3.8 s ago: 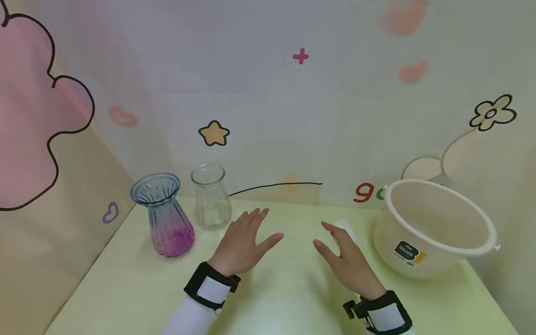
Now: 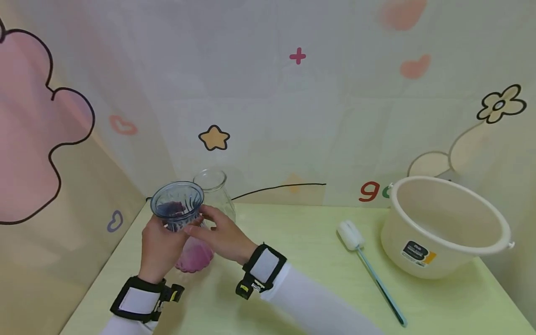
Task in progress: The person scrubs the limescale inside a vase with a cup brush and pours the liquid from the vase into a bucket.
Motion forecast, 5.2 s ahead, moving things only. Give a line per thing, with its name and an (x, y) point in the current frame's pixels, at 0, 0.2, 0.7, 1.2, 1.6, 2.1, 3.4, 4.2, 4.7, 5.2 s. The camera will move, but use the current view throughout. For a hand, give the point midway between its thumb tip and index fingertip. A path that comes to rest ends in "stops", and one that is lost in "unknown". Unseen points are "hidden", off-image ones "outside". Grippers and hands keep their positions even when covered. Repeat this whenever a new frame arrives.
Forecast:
blue and pink ribbed glass vase: (187, 230) (206, 235) (251, 241) (288, 251) (306, 259) (315, 266) stops
left hand: (198, 209) (216, 215) (261, 221) (297, 232) (316, 242) (323, 248) (323, 250) stops
right hand: (198, 212) (211, 214) (249, 218) (287, 230) (305, 237) (314, 243) (318, 247) (369, 253) (379, 267) (379, 276)

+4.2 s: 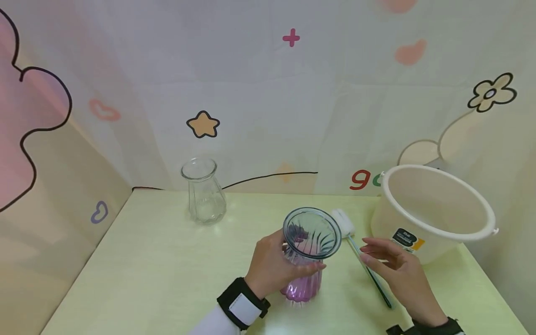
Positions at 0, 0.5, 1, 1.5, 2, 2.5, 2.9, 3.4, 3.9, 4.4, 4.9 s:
cup brush with white sponge head and blue handle: (359, 255) (359, 255) (359, 255) (360, 256) (362, 255) (373, 253) (381, 245) (401, 243) (420, 256) (418, 252) (430, 231)
right hand: (360, 242) (369, 255) (369, 264) (367, 271) (371, 276) (381, 260) (397, 246) (422, 230) (454, 230) (468, 228) (504, 206)

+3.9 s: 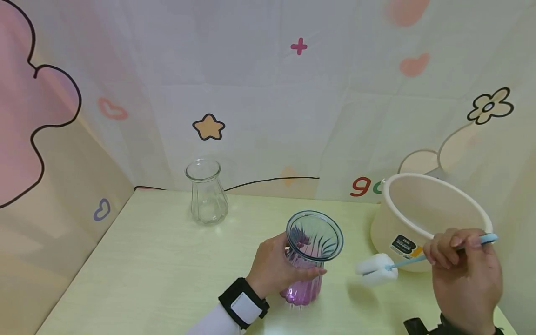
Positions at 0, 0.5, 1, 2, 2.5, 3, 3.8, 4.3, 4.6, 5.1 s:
cup brush with white sponge head and blue handle: (420, 260) (419, 255) (432, 235) (387, 216) (353, 219) (343, 220) (324, 236) (319, 242) (317, 242) (315, 245)
right hand: (454, 236) (467, 234) (502, 213) (468, 198) (398, 188) (381, 185) (344, 200) (330, 204) (322, 205) (310, 210)

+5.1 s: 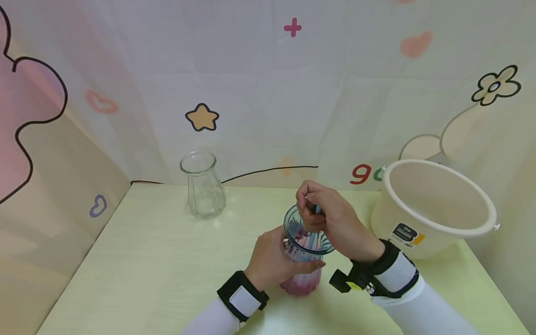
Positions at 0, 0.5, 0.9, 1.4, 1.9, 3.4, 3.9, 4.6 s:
cup brush with white sponge head and blue handle: (312, 237) (308, 240) (309, 241) (320, 232) (327, 222) (305, 244) (312, 237) (325, 226)
right hand: (307, 202) (298, 211) (306, 207) (338, 187) (353, 176) (295, 213) (317, 202) (348, 190)

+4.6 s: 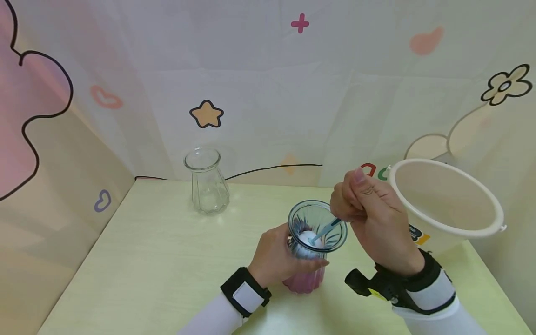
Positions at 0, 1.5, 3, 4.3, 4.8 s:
cup brush with white sponge head and blue handle: (331, 225) (310, 240) (321, 233) (309, 242) (317, 239)
right hand: (355, 190) (307, 213) (325, 203) (306, 214) (314, 205)

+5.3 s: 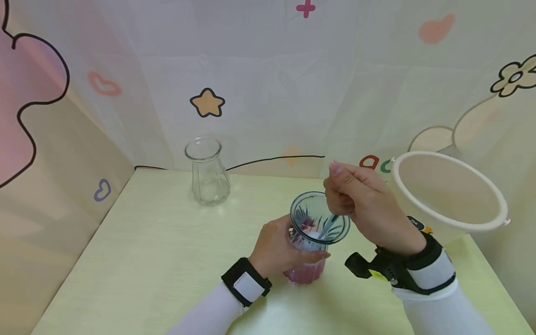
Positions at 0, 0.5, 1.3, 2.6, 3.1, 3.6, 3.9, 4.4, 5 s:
cup brush with white sponge head and blue handle: (330, 221) (327, 225) (311, 234) (327, 221) (329, 215) (332, 204) (335, 199) (339, 195) (341, 189)
right hand: (336, 182) (332, 186) (306, 201) (349, 191) (344, 181) (344, 165) (349, 159) (353, 155) (358, 148)

